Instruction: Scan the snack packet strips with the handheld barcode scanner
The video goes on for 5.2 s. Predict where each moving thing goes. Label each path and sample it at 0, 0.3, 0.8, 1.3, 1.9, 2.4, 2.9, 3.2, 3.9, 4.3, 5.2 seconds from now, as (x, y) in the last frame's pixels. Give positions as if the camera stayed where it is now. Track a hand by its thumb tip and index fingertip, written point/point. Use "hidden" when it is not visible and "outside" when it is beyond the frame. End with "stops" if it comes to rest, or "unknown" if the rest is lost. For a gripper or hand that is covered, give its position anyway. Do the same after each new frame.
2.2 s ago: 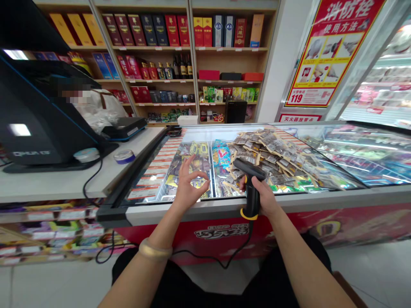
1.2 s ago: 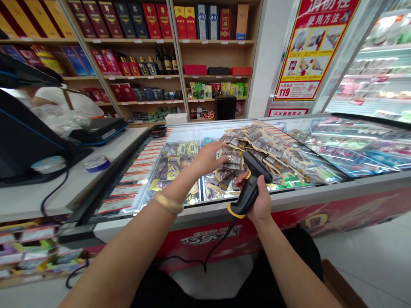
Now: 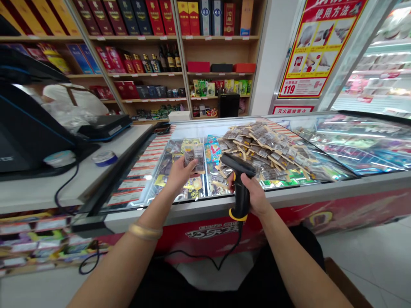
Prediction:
black and yellow barcode scanner: (241, 180) (221, 187) (221, 188) (198, 187) (191, 189) (260, 178) (265, 177) (264, 178) (228, 186) (227, 187) (191, 193)
brown snack packet strip: (193, 157) (184, 164) (187, 168) (162, 172) (131, 178) stops
brown snack packet strip: hidden hidden hidden hidden hidden hidden (229, 161) (226, 163) (192, 162) (192, 163) (148, 179)
left hand: (201, 160)/(197, 159) (188, 164)/(188, 164) (190, 166)/(190, 165) unknown
right hand: (241, 173)/(232, 182) (215, 180)/(213, 191) (212, 181)/(214, 192) (189, 179)/(190, 190) (182, 181)/(185, 193) (262, 171)/(251, 178) (266, 169)/(255, 177) (264, 171)/(254, 178) (221, 181)/(219, 192) (219, 183)/(219, 192) (179, 193)/(186, 201)

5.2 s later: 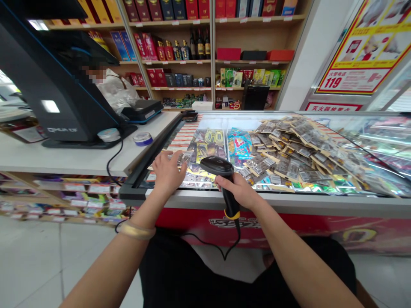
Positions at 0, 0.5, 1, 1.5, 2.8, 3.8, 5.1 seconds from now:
black and yellow barcode scanner: (225, 181) (280, 176) (309, 180) (290, 178) (258, 180) (280, 175) (278, 176)
brown snack packet strip: hidden hidden (251, 162) (233, 149) (208, 150) (192, 159) (192, 159)
brown snack packet strip: hidden hidden hidden (249, 173) (249, 173) (249, 173) (242, 156)
left hand: (183, 163)/(181, 153) (224, 157)/(224, 150) (258, 165)/(248, 157) (236, 149)/(228, 150) (205, 150)/(203, 140) (224, 157)/(224, 150) (245, 161)/(241, 153)
right hand: (214, 178)/(217, 188) (277, 171)/(268, 180) (308, 174)/(294, 180) (289, 171)/(275, 181) (252, 174)/(246, 185) (278, 169)/(267, 178) (279, 171)/(265, 176)

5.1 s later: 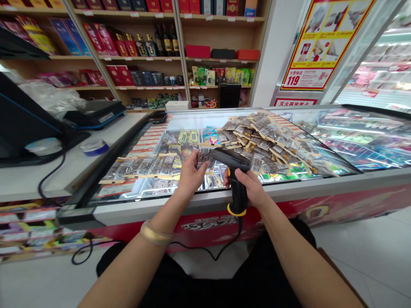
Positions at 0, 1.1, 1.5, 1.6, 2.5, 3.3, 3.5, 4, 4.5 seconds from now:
black and yellow barcode scanner: (236, 175) (181, 180) (180, 180) (183, 180) (293, 173) (265, 183) (262, 184) (252, 186) (196, 185)
brown snack packet strip: (205, 157) (103, 164) (103, 168) stops
brown snack packet strip: hidden hidden hidden hidden (251, 160) (217, 149) (217, 150) (205, 151) (124, 165)
left hand: (210, 162)/(206, 154) (99, 163)/(103, 161) (98, 167)/(101, 163) (97, 161)/(100, 154) (248, 161)/(239, 169) (211, 154)/(207, 161) (210, 155)/(206, 162) (198, 155)/(194, 163) (112, 165)/(109, 169)
right hand: (235, 170)/(226, 176) (174, 177)/(173, 187) (173, 177)/(173, 187) (175, 176)/(174, 186) (297, 168)/(282, 173) (262, 178)/(255, 187) (256, 180)/(250, 188) (248, 181)/(241, 189) (186, 183)/(191, 193)

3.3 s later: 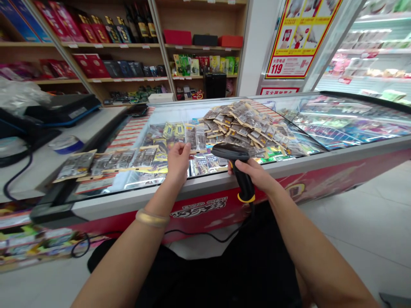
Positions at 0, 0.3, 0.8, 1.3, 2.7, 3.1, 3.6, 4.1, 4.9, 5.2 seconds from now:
black and yellow barcode scanner: (240, 166) (237, 167) (228, 169) (175, 173) (266, 168) (254, 167) (249, 164) (222, 165) (163, 166) (201, 163)
brown snack packet strip: (196, 139) (196, 139) (184, 140) (100, 161) (95, 163) (95, 163) (95, 163) (95, 163) hidden hidden
brown snack packet strip: hidden hidden hidden hidden (226, 151) (221, 145) (221, 144) (151, 144) (107, 162) (116, 160)
left hand: (191, 144)/(187, 151) (190, 144)/(187, 151) (178, 146)/(175, 153) (86, 161)/(84, 166) (231, 161)/(217, 156) (219, 156)/(219, 154) (219, 157)/(219, 153) (155, 152)/(148, 138) (113, 165)/(106, 157) (138, 160)/(137, 151)
right hand: (236, 161)/(232, 171) (230, 163)/(228, 172) (223, 164)/(219, 174) (163, 172)/(172, 182) (266, 162)/(257, 170) (254, 162)/(245, 169) (250, 157)/(241, 168) (222, 159)/(216, 169) (154, 160)/(157, 173) (194, 160)/(194, 168)

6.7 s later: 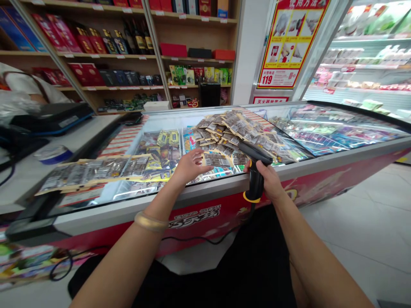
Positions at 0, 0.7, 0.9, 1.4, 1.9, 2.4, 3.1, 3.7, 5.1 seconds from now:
black and yellow barcode scanner: (256, 166) (226, 167) (219, 167) (214, 169) (202, 170) (173, 172) (247, 161) (255, 162) (198, 171)
brown snack packet strip: (215, 159) (186, 161) (185, 151) (187, 152) (154, 152) (131, 163) (125, 166) stops
brown snack packet strip: hidden hidden hidden hidden hidden hidden hidden (217, 150) (173, 152)
left hand: (213, 169)/(205, 153) (189, 158)/(187, 155) (188, 157)/(188, 149) (191, 160)/(190, 150) (153, 158)/(140, 141) (137, 169)/(136, 162) (206, 155)/(207, 152) (219, 147)/(213, 149) (177, 157)/(175, 153)
right hand: (258, 161)/(249, 168) (225, 161)/(220, 171) (219, 162)/(213, 171) (212, 165)/(208, 175) (200, 166)/(196, 173) (166, 166)/(165, 177) (248, 154)/(239, 162) (257, 155)/(247, 163) (195, 166)/(193, 175)

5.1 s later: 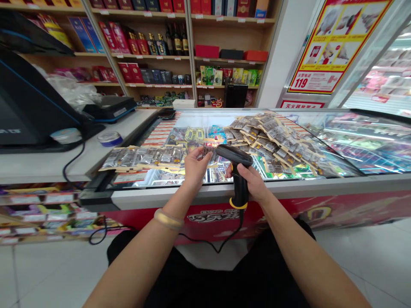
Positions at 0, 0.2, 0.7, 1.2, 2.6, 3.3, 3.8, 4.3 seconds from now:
black and yellow barcode scanner: (238, 169) (238, 170) (200, 169) (187, 169) (314, 173) (258, 167) (250, 169) (249, 170)
brown snack packet strip: (211, 147) (208, 153) (124, 148) hidden (116, 155) stops
brown snack packet strip: hidden hidden hidden hidden (263, 165) (218, 156) (219, 152) (220, 149)
left hand: (213, 152)/(210, 148) (209, 152)/(206, 147) (120, 149)/(114, 141) unknown
right hand: (239, 164)/(231, 173) (239, 165)/(230, 170) (196, 164)/(192, 173) (181, 166)/(180, 177) (322, 166)/(302, 171) (258, 163)/(248, 170) (247, 166)/(241, 174) (248, 167)/(240, 173)

